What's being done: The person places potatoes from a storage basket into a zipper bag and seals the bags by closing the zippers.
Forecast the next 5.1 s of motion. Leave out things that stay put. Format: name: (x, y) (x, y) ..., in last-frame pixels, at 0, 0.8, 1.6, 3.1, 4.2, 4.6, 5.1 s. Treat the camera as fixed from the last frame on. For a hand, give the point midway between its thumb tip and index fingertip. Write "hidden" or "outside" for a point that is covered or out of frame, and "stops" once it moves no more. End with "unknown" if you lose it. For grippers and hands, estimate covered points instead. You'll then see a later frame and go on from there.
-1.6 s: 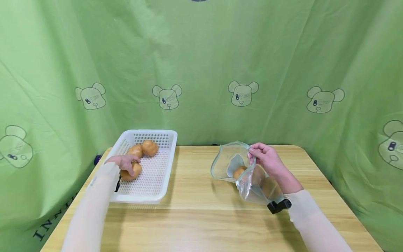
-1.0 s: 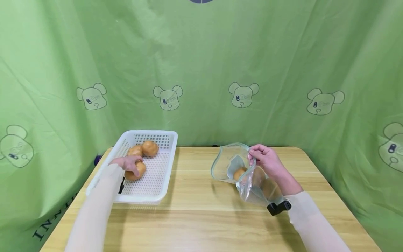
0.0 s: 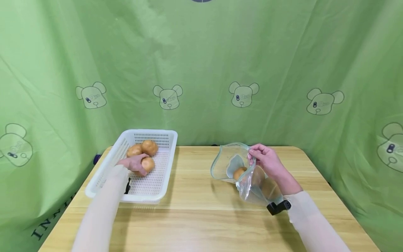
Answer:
large brown potato: (145, 165) (152, 162) (164, 144) (233, 165) (238, 164) (250, 163) (250, 163)
left hand: (160, 166) (165, 159) (177, 143) (241, 164) (246, 160) (246, 160) (234, 156)
right hand: (258, 150) (258, 151) (258, 150) (258, 153) (262, 147) (262, 146) (266, 145)

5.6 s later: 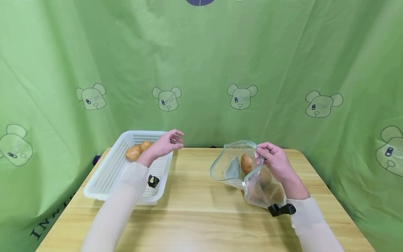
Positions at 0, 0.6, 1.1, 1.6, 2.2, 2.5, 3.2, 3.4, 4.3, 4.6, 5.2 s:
round brown potato: (147, 147) (149, 147) (150, 147) (149, 148) (149, 150) (150, 151) (150, 156) (150, 155) (155, 146) (164, 145) (185, 149)
left hand: (194, 141) (175, 144) (166, 146) (163, 146) (162, 149) (164, 151) (164, 156) (163, 155) (170, 146) (179, 144) (199, 148)

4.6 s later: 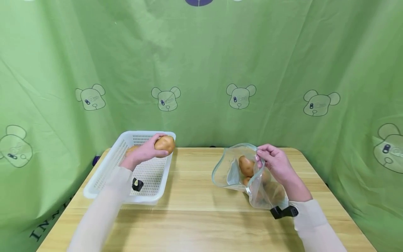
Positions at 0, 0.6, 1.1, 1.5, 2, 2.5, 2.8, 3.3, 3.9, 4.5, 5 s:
round brown potato: (164, 145) (185, 149) (204, 156) (213, 165) (227, 173) (229, 175) (235, 178) (238, 184) stops
left hand: (178, 143) (199, 148) (217, 154) (228, 162) (241, 170) (240, 171) (241, 172) (241, 176) (199, 145) (175, 140) (161, 145)
right hand: (266, 151) (264, 151) (262, 151) (259, 154) stops

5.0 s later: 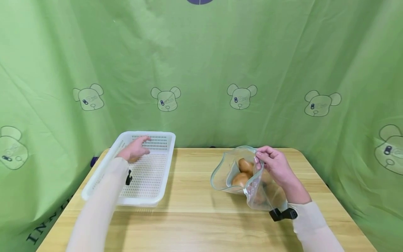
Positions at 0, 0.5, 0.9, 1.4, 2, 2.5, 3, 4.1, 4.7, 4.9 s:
small oval brown potato: hidden (135, 151) (134, 152) (136, 153) (139, 155) (140, 155) (145, 160) (153, 162) (154, 153) (154, 150)
left hand: (161, 145) (151, 148) (149, 152) (150, 152) (149, 155) (153, 153) (158, 159) (168, 161) (168, 153) (168, 150)

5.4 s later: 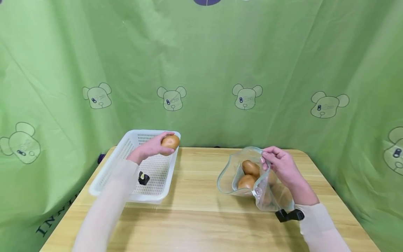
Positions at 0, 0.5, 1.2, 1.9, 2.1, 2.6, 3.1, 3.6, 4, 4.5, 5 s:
small oval brown potato: (169, 143) (195, 153) (221, 167) (229, 164) (233, 165) (237, 168) (237, 170) (234, 172) (233, 172) (232, 167) (225, 162)
clear plastic zipper bag: (255, 181) (254, 180) (251, 178) (251, 178) (251, 178) (251, 178) (251, 178) (249, 177) (248, 177) (244, 178) (244, 183)
left hand: (184, 142) (210, 152) (235, 165) (243, 162) (246, 162) (248, 163) (245, 163) (241, 164) (244, 177) (234, 177) (225, 164)
right hand: (271, 154) (268, 152) (264, 150) (262, 151) (262, 151) (263, 151) (264, 151) (263, 150) (260, 150) (251, 152) (249, 148)

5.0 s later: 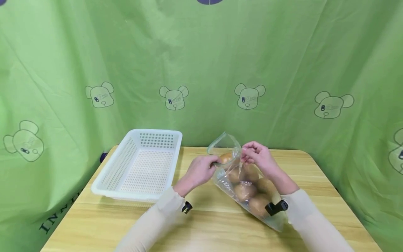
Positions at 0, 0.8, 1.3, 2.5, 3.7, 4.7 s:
small oval brown potato: (227, 162) (223, 160) (223, 158) (230, 156) (238, 161) (239, 168)
clear plastic zipper bag: (246, 183) (234, 183) (232, 183) (225, 176) (227, 172) (228, 173)
left hand: (227, 165) (217, 156) (215, 157) (199, 138) (200, 127) (213, 128)
right hand: (252, 149) (246, 136) (238, 138) (256, 136) (265, 136) (276, 128)

